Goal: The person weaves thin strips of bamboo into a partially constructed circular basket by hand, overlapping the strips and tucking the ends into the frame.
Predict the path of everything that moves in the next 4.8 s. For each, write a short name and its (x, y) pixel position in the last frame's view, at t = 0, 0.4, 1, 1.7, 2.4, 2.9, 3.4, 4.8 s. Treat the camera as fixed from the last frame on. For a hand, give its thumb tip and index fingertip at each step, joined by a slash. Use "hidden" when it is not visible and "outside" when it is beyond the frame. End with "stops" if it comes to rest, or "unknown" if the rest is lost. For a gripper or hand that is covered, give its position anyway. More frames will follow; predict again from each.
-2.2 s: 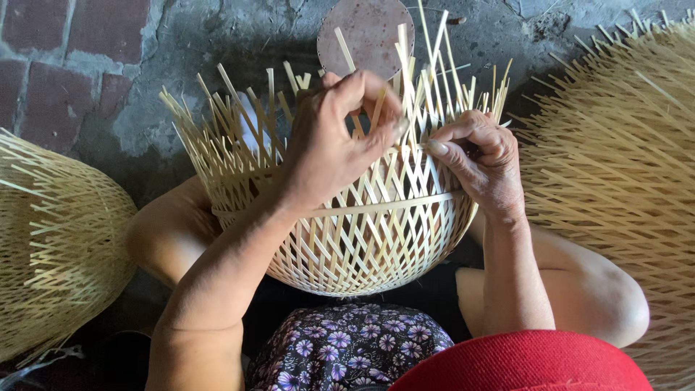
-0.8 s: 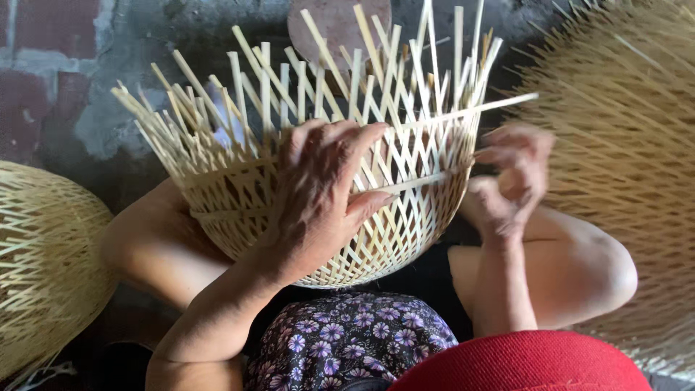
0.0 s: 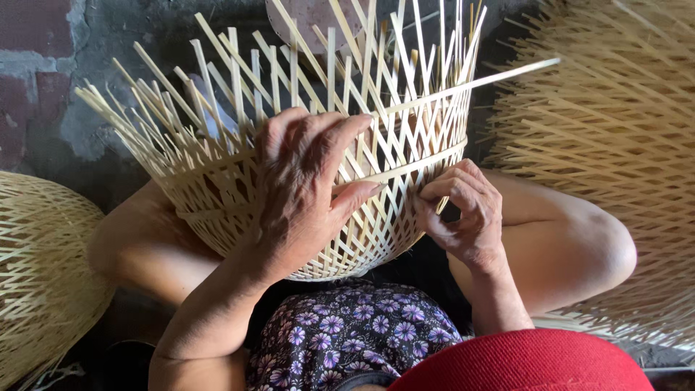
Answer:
partially woven bamboo basket: (315, 168) (335, 172) (344, 177) (301, 202) (283, 209) (273, 223) (281, 224) (282, 217)
long thin bamboo strip: (456, 89) (438, 122) (438, 122) (411, 148) (466, 129) (432, 195) (434, 216) (391, 142)
left hand: (382, 194)/(362, 120) (187, 190)/(142, 159) (214, 178)/(227, 179) (341, 240)/(286, 179) (323, 206)/(279, 169) (315, 201)/(282, 183) (312, 206)/(281, 187) (300, 173)/(279, 173)
right hand: (424, 200)/(434, 197) (488, 106)/(465, 100) (510, 110)/(478, 99) (465, 194)/(507, 106) (402, 140)/(406, 101) (326, 188)/(313, 162) (322, 171)/(312, 138) (389, 147)/(383, 140)

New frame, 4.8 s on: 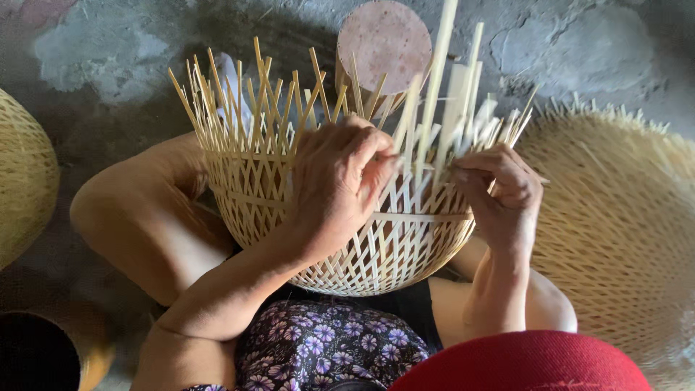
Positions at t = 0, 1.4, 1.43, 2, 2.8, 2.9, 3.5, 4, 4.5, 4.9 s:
partially woven bamboo basket: (345, 195) (354, 199) (352, 199) (350, 200) (353, 197) (351, 196) (361, 192) stops
long thin bamboo strip: (456, 166) (438, 179) (438, 178) (430, 178) (414, 181) (410, 181) (504, 192) (513, 171) (502, 191) (501, 219)
left hand: (395, 160)/(382, 153) (383, 139)/(382, 130) (381, 136)/(382, 128) (402, 143)/(399, 108) (425, 151)/(443, 116) (414, 158)/(428, 109) (417, 188)/(432, 163) (415, 190)/(432, 168) (411, 184)/(429, 171) (414, 184)/(430, 171)
right hand: (455, 168)/(459, 161) (448, 172)/(457, 173) (448, 172)/(456, 174) (446, 171)/(455, 173) (439, 173)/(448, 172) (437, 174)/(447, 172) (478, 192)/(486, 180) (449, 180)/(451, 168) (444, 184)/(451, 146) (444, 181)/(459, 166)

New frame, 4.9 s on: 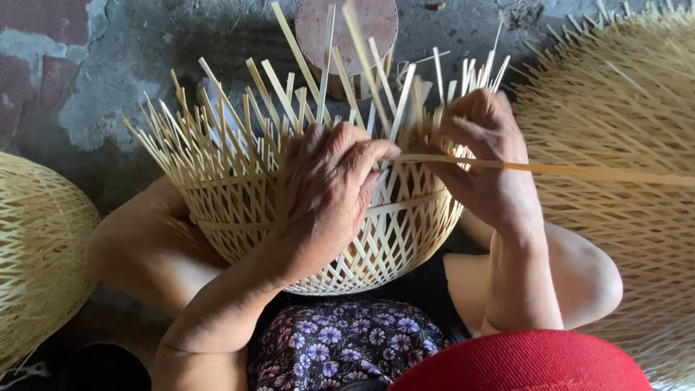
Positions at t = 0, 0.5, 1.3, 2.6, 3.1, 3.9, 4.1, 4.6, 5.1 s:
partially woven bamboo basket: (324, 193) (323, 192) (319, 191) (338, 191) (355, 187) (355, 185) (357, 184) (352, 181) (351, 187)
long thin bamboo strip: (532, 167) (530, 167) (524, 193) (437, 150) (445, 151) (426, 154) stops
left hand: (376, 171)/(386, 156) (381, 174)/(384, 158) (398, 164)/(379, 160) (400, 135)/(385, 140) (415, 137)/(395, 134) (402, 164)/(402, 114) (409, 220)/(422, 160) (415, 238)/(438, 173) (408, 224)/(424, 159)
right hand: (416, 157)/(427, 136) (426, 153)/(422, 128) (412, 147)/(429, 145) (436, 149)/(440, 146) (433, 143)/(437, 135) (422, 164)/(420, 145) (424, 167)/(423, 151) (431, 177)/(431, 159) (427, 160)/(425, 142)

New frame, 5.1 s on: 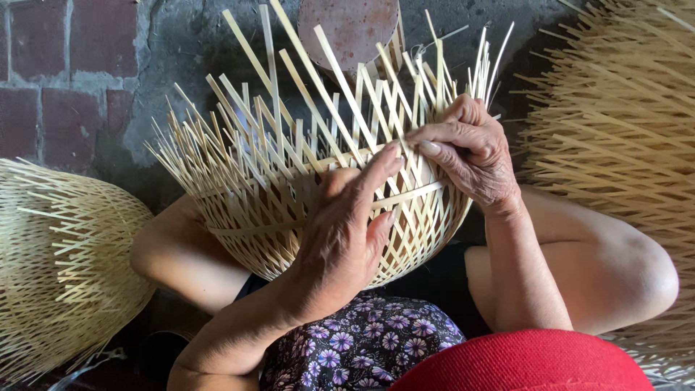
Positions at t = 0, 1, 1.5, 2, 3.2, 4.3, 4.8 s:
partially woven bamboo basket: (331, 185) (319, 193) (315, 197) (317, 195) (319, 193) (311, 203) (313, 201)
long thin bamboo strip: (413, 141) (349, 173) (340, 177) (359, 165) (327, 176) (327, 191) (360, 178)
left hand: (393, 218)/(385, 152) (322, 119)/(306, 131) (345, 140)/(319, 111) (338, 159)/(322, 154) (315, 308)/(295, 202) (341, 128)/(299, 73) (374, 130)/(360, 119)
right hand: (416, 150)/(412, 131) (418, 133)/(420, 132) (417, 129)/(420, 130) (430, 134)/(432, 139) (430, 131)/(433, 138) (410, 136)/(411, 136) (419, 137)/(421, 137)

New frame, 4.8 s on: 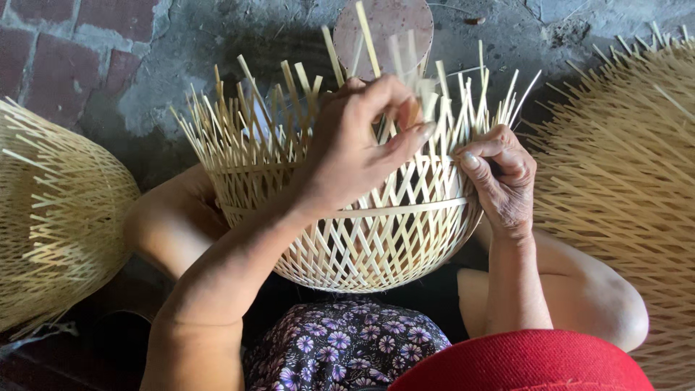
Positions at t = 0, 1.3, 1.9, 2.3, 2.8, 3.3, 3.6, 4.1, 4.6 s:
partially woven bamboo basket: (345, 190) (353, 186) (352, 184) (350, 189) (379, 209) (338, 192) stops
long thin bamboo strip: (456, 159) (476, 150) (537, 145) (508, 171) stops
left hand: (425, 132)/(414, 119) (437, 169)/(449, 111) (291, 170)/(262, 134) (209, 179)/(249, 164) (237, 175)/(253, 166) (350, 275)/(333, 240) (357, 281)/(331, 225) (350, 273)/(337, 226) (353, 275)/(331, 218)
right hand: (455, 149)/(456, 149) (451, 148)/(454, 146) (554, 146)/(546, 142) (490, 163)/(475, 160) (537, 189)/(551, 174) (405, 217)/(413, 207) (386, 218)/(388, 205) (405, 203)/(399, 199) (406, 204)/(381, 199)

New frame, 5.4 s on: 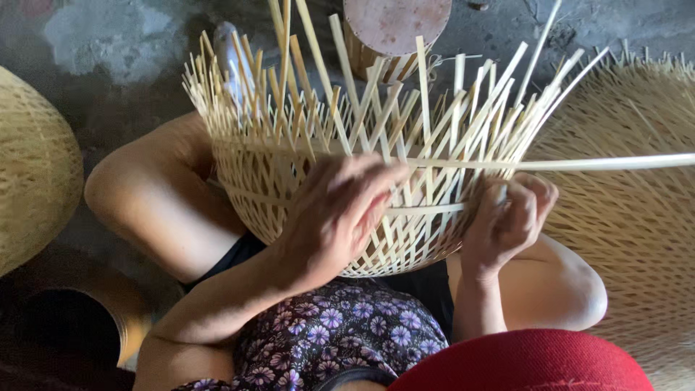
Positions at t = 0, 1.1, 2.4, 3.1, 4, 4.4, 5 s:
partially woven bamboo basket: (361, 174) (386, 172) (398, 171) (408, 171) (402, 173) (391, 176) (366, 180)
long thin bamboo strip: (548, 165) (557, 171) (544, 176) (546, 178) (535, 170) (535, 170) (540, 173)
left hand: (392, 196)/(401, 166) (408, 176)/(418, 151) (443, 176)/(475, 118) (455, 176)/(465, 160) (436, 178)/(461, 130) (401, 231)/(411, 211) (378, 191)/(406, 157)
right hand: (491, 187)/(490, 191) (485, 163)/(495, 154) (473, 180)/(486, 172) (501, 152)/(505, 133) (479, 148)/(482, 149) (487, 148)/(506, 138) (445, 150)/(456, 132)

